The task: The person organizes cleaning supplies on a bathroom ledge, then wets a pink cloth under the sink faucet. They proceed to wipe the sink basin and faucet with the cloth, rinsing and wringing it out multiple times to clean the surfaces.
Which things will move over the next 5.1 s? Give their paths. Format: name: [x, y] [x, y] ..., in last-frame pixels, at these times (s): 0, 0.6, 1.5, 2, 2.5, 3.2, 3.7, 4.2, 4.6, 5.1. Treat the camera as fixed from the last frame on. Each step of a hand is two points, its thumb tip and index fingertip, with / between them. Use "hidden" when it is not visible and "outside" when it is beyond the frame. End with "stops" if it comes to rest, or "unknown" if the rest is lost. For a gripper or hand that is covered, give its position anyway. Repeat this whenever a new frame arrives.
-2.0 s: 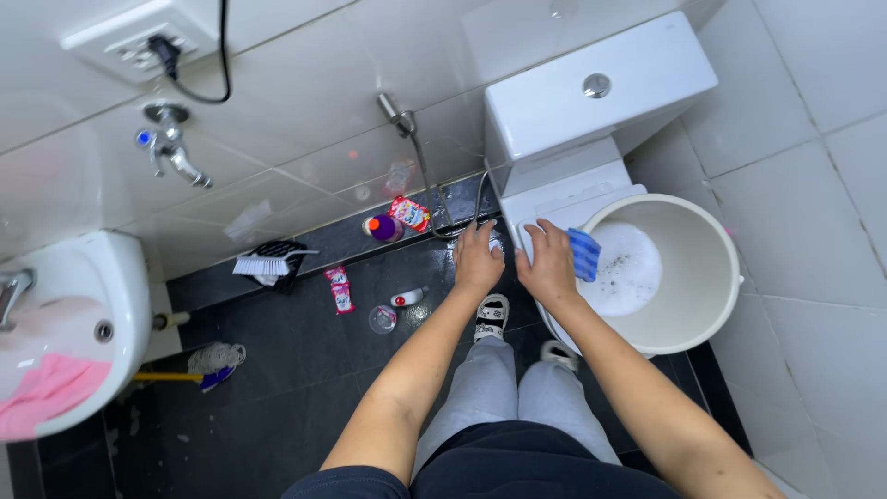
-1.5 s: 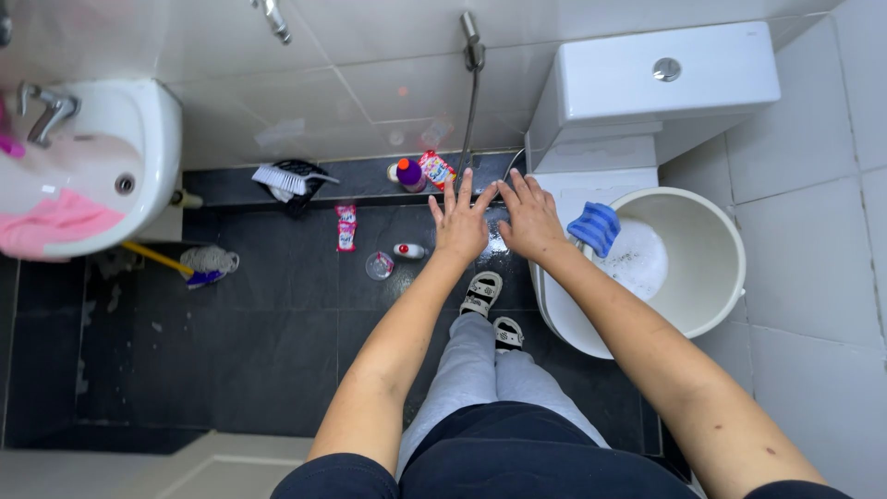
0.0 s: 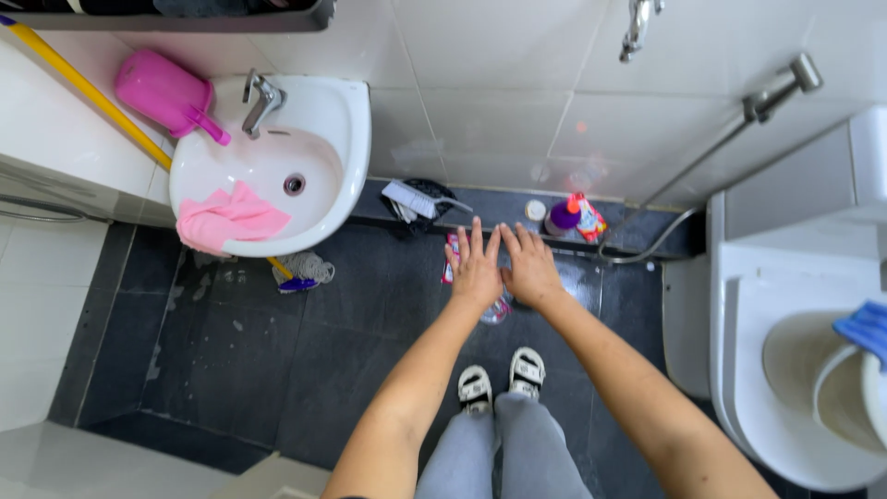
black plastic basket: [416, 205] [416, 205] [422, 208] [412, 212] [387, 205] [381, 208] [372, 201] [373, 204] [370, 206] [366, 208]
white scrub brush with handle: [416, 200] [416, 200] [416, 200] [416, 200] [416, 200] [416, 200] [416, 200] [366, 200] [367, 189] [356, 183]
left hand: [500, 272]/[497, 227] [489, 252]/[476, 218] [448, 229]/[439, 214] [429, 236]/[425, 223] [413, 235]/[404, 216] [410, 234]/[401, 215] [400, 233]/[392, 211] [407, 231]/[397, 217] stops
right hand: [504, 272]/[504, 224] [492, 249]/[481, 213] [450, 223]/[443, 202] [436, 226]/[429, 210] [411, 219]/[401, 203] [409, 218]/[401, 201] [402, 217]/[394, 198] [412, 204]/[408, 197] [416, 202]/[409, 198] [412, 216]/[402, 195]

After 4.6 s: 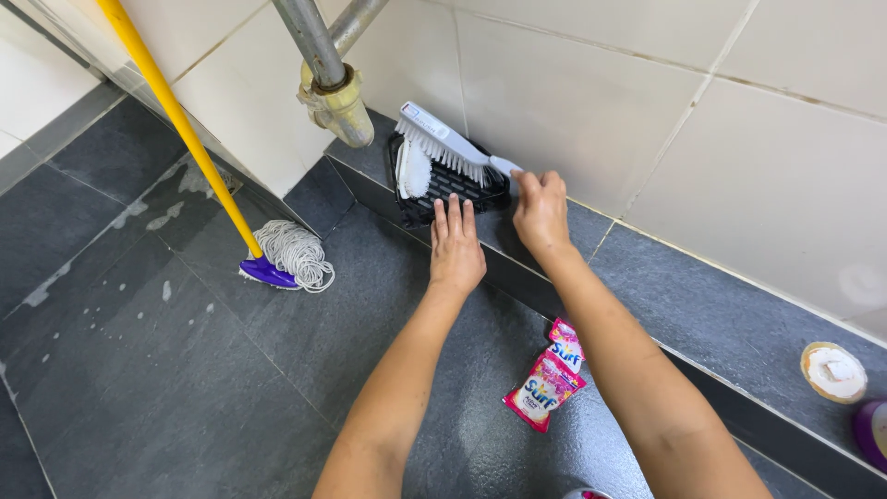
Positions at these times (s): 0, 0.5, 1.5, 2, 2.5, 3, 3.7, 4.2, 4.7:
black plastic basket: [443, 180] [436, 181] [385, 162] [403, 171] stops
white scrub brush with handle: [452, 144] [443, 141] [411, 137] stops
purple bottle with orange cap: [872, 432] [872, 432] [872, 432] [872, 432] [872, 432] [872, 432] outside [694, 299] [446, 184]
left hand: [475, 244]/[465, 200] [473, 248]/[477, 195] [431, 217]/[417, 160] [432, 219]/[418, 161] [456, 222]/[444, 164] [595, 266]/[607, 199] outside [731, 331]/[703, 243] [465, 189]/[415, 150]
right hand: [524, 188]/[514, 172] [501, 216]/[504, 167] [426, 216]/[440, 171] [431, 216]/[447, 168] [477, 223]/[492, 168] [606, 272]/[647, 212] outside [726, 296]/[810, 235] [455, 227]/[478, 187]

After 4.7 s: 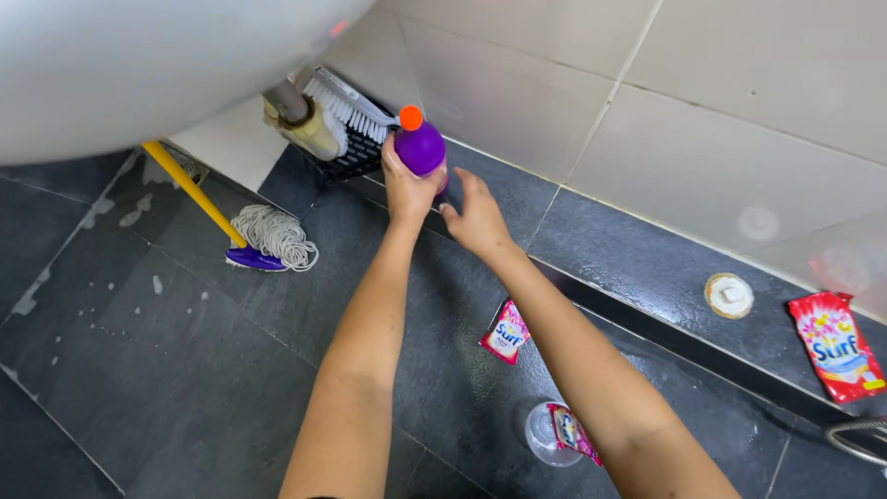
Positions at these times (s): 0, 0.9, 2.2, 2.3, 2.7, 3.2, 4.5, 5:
purple bottle with orange cap: [420, 152] [424, 125] [437, 147] stops
white bottle with red cap: hidden hidden [635, 419] [635, 424] [647, 413] [552, 302] [485, 151] [470, 148]
left hand: [445, 163]/[391, 131] [445, 144]/[393, 111] [649, 467]/[679, 422] [648, 455]/[672, 426] [667, 433]/[678, 402] [565, 311]/[563, 284] [489, 155]/[473, 125] [489, 170]/[457, 138]
right hand: [443, 206]/[459, 164] [458, 200]/[463, 152] [663, 474]/[677, 440] [673, 470]/[679, 446] [693, 440]/[694, 412] [576, 338]/[584, 296] [478, 190]/[497, 174] [480, 203]/[502, 172]

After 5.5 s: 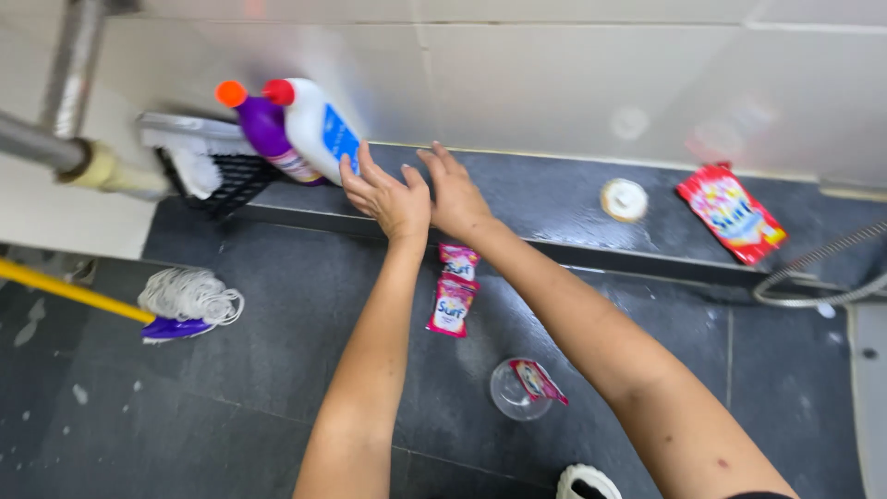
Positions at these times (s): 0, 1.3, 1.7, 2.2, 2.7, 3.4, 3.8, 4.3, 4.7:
clear plastic cup with a pink sachet: [524, 388] [524, 388] [585, 389] [604, 349] [545, 231] [428, 149] [419, 130] stops
pair of pink Surf sachets: [453, 291] [453, 291] [453, 291] [453, 291] [453, 291] [453, 291] [453, 291] [476, 267] [473, 267]
left hand: [405, 167]/[357, 142] [615, 387]/[632, 346] [576, 406]/[586, 358] [585, 356]/[591, 310] [516, 239]/[513, 192] [401, 168]/[379, 161] [419, 220]/[413, 221] [468, 274]/[461, 269] [469, 255]/[462, 252]
right hand: [420, 198]/[424, 150] [623, 382]/[629, 342] [589, 397]/[586, 359] [600, 347]/[600, 306] [548, 229]/[554, 184] [447, 155]/[451, 113] [471, 207]/[471, 200] [486, 274]/[490, 272] [483, 259]/[484, 257]

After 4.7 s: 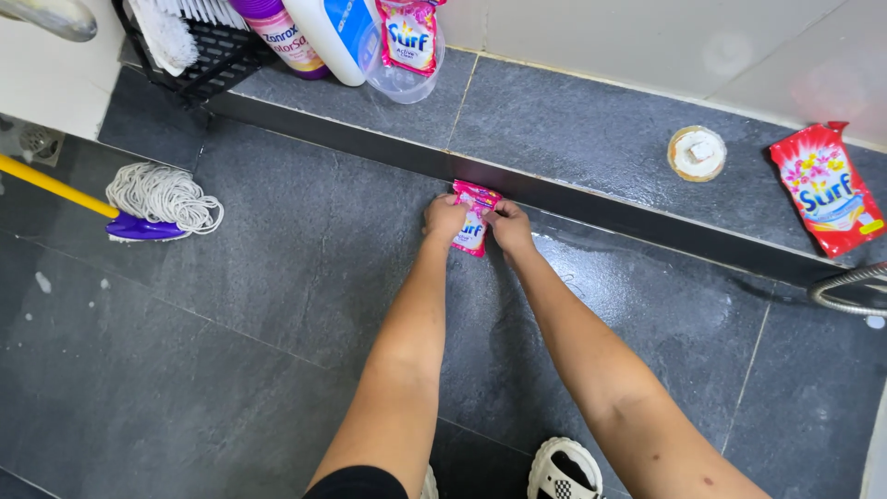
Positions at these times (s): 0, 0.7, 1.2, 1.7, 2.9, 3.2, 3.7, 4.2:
pair of pink Surf sachets: [473, 218] [431, 141] [385, 24] outside stops
left hand: [470, 204]/[464, 199] [413, 136]/[411, 129] [394, 34]/[356, 2] [401, 59]/[353, 6] unknown
right hand: [484, 211]/[486, 209] [441, 168]/[451, 134] [415, 46]/[418, 10] [441, 70]/[459, 18] unknown

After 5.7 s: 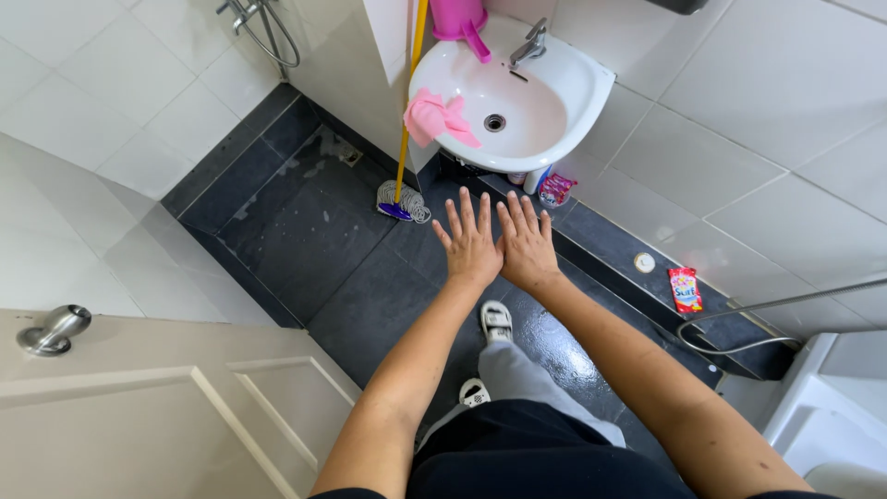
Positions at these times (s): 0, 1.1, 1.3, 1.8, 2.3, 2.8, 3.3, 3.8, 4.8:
pink cloth: [438, 118] [420, 106] [417, 121] [488, 148] [480, 127] [485, 116] [479, 109] [477, 101] [474, 100]
chrome faucet lever: [536, 29] [536, 29] [536, 29] [514, 24] [506, 38] [506, 21] [509, 13] stops
left hand: [505, 236]/[482, 193] [454, 140]/[440, 108] [435, 145]/[420, 119] [485, 140]/[475, 154] [483, 105]/[469, 105] [475, 92]/[480, 92] [468, 86]/[468, 83] [473, 80]/[478, 85] [468, 68]/[466, 78]
right hand: [500, 243]/[501, 203] [487, 118]/[496, 83] [497, 76]/[514, 51] [496, 49]/[505, 27] [500, 55]/[505, 39] [503, 39]/[502, 34] [509, 38]/[510, 25] [480, 80]/[468, 79] [480, 89]/[472, 91]

